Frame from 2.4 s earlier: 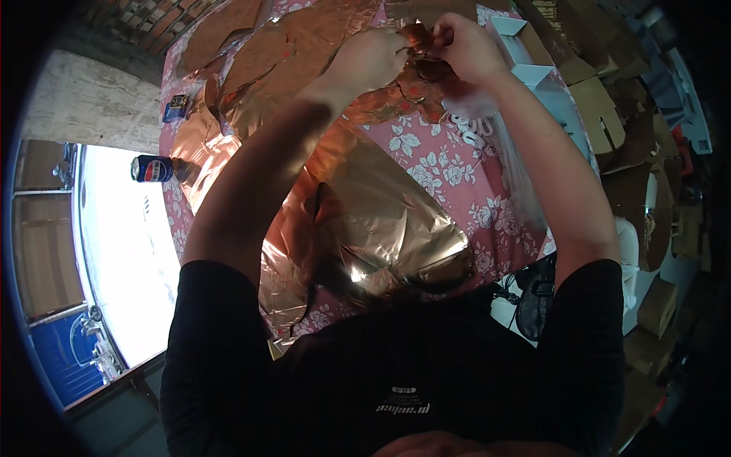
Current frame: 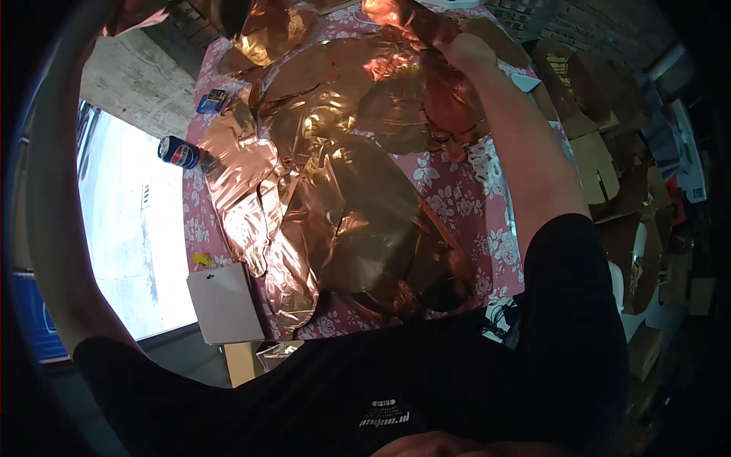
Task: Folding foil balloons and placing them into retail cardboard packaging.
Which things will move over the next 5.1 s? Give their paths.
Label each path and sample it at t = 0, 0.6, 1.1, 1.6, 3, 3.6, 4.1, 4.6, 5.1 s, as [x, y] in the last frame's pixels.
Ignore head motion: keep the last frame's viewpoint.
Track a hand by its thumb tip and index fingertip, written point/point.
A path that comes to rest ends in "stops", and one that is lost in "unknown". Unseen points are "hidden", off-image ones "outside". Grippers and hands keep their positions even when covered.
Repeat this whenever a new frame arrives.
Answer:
copper foil balloon: hidden [273, 57] [290, 113] [336, 238] [368, 226] [375, 239] [384, 238] [386, 242] [387, 245]
right hand: [436, 41]/[452, 46] [416, 47]/[427, 25] [376, 115]/[374, 104] [396, 137]/[385, 121] [465, 239]/[459, 222] [447, 284]/[452, 265] [456, 295]/[458, 274] [461, 298]/[466, 273] [447, 303]/[459, 276]

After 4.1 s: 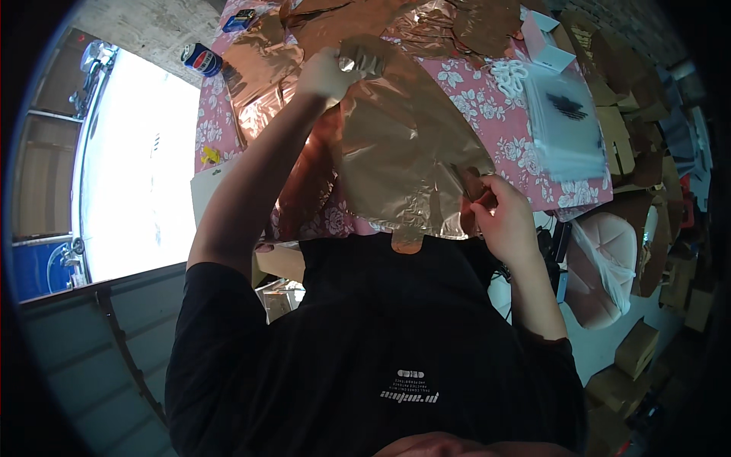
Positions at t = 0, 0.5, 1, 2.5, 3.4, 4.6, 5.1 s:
copper foil balloon: [260, 82] [260, 82] [260, 82] [267, 106] [256, 102] [248, 61] [212, 18]
left hand: [361, 75]/[344, 61] [363, 77]/[340, 47] [371, 87]/[369, 63] [248, 108]/[257, 101] [233, 84]/[233, 86] outside unknown
right hand: [478, 205]/[481, 182] [483, 209]/[489, 183] [469, 209]/[483, 177] [279, 90]/[273, 76] [274, 85]/[280, 71] [267, 158]/[280, 134] [255, 31]/outside

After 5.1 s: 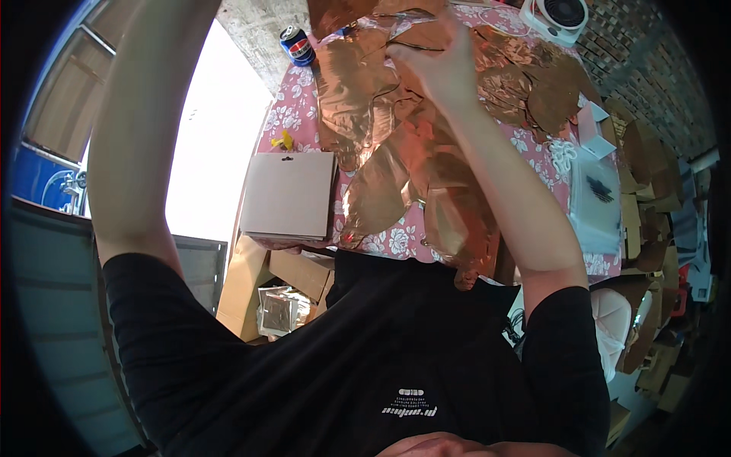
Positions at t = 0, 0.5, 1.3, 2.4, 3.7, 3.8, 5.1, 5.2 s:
copper foil balloon: [360, 11] [335, 68] [473, 200] [475, 198] [482, 207] [482, 207] [479, 214] [477, 214]
large shaped copper foil balloon: [394, 160] [394, 160] [394, 160] [394, 160] [394, 160] [394, 160] [435, 136] [433, 138]
right hand: [389, 43]/[425, 14] [394, 130]/[392, 113] [493, 272]/[501, 271] [499, 265]/[508, 261] [519, 224]/[537, 216] [520, 223]/[539, 215] [531, 202]/[515, 192] [543, 195]/[520, 187]

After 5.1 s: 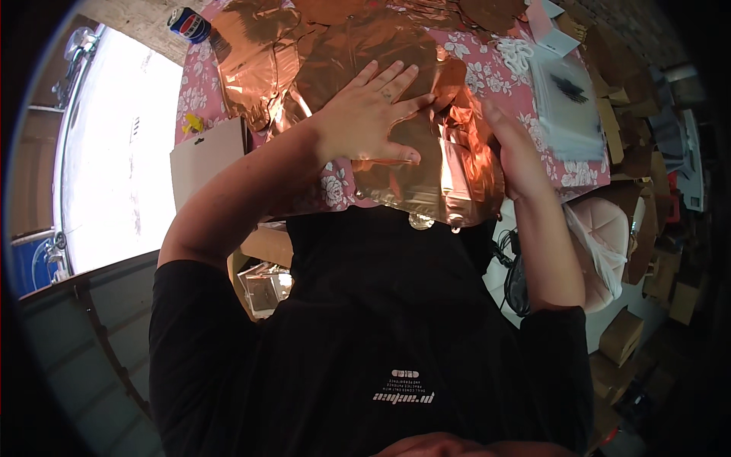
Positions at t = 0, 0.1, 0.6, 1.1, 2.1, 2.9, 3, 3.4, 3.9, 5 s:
copper foil balloon: [420, 135] [419, 136] [425, 136] [418, 134] [401, 144] [397, 138] [395, 138] [391, 138] [390, 141] [389, 134]
large shaped copper foil balloon: [343, 63] [341, 64] [345, 62] [337, 65] [346, 64] [353, 100] [355, 89] [361, 48] [357, 49] [339, 89]
left hand: [414, 158]/[426, 92] [414, 159]/[428, 95] [413, 157]/[430, 95] [416, 158]/[428, 87] [375, 132]/[415, 81] [362, 87]/[391, 27] [372, 63]/[402, 17] [404, 109]/[424, 73] [405, 107]/[423, 69] [288, 124]/[273, 106]
right hand: [479, 106]/[458, 100] [493, 96]/[463, 93] [440, 89]/[459, 85] [466, 134]/[463, 116] [431, 168]/[416, 134] [420, 170]/[410, 136] unknown

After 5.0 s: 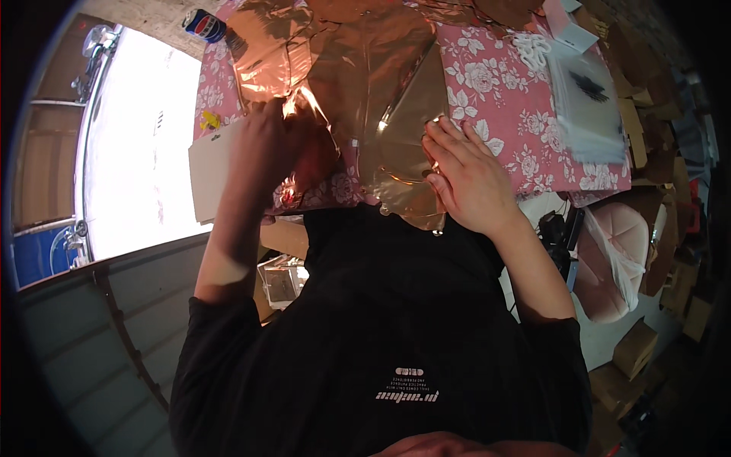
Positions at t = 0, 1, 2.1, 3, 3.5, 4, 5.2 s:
copper foil balloon: [402, 131] [399, 133] [404, 151] [400, 136] [403, 133] [401, 133] [406, 142]
large shaped copper foil balloon: [354, 86] [340, 97] [386, 82] [352, 90] [349, 87] [343, 90] [370, 86]
left hand: [302, 120]/[287, 102] [313, 96]/[298, 90] [388, 96]/[379, 57] [330, 140]/[329, 127] [224, 160]/[265, 119] [302, 110]/[296, 112] [393, 134]/[384, 82]
right hand: [433, 176]/[428, 142] [435, 173]/[429, 139] [433, 174]/[433, 156] [433, 173]/[427, 140] [432, 174]/[427, 140] [433, 174]/[427, 141] [445, 173]/[437, 155]

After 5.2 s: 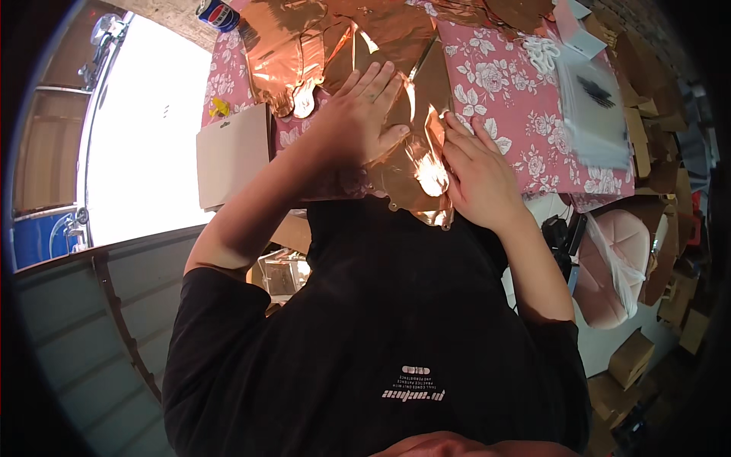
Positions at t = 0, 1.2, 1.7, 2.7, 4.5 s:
copper foil balloon: [416, 137] [421, 121] [423, 86] [434, 145] [416, 143]
large shaped copper foil balloon: [383, 80] [382, 80] [380, 63] [394, 117] [408, 129]
cardboard backing card with hang slot: [233, 153] [233, 153] [233, 153] [396, 72] [411, 73]
left hand: [403, 129]/[397, 77] [424, 175]/[413, 125] [426, 161]/[426, 121] [430, 175]/[416, 126] [384, 101]/[406, 91]
right hand: [454, 169]/[446, 151] [460, 156]/[448, 120] [261, 201]/[258, 174] [454, 94]/[440, 81] [459, 177]/[441, 162]

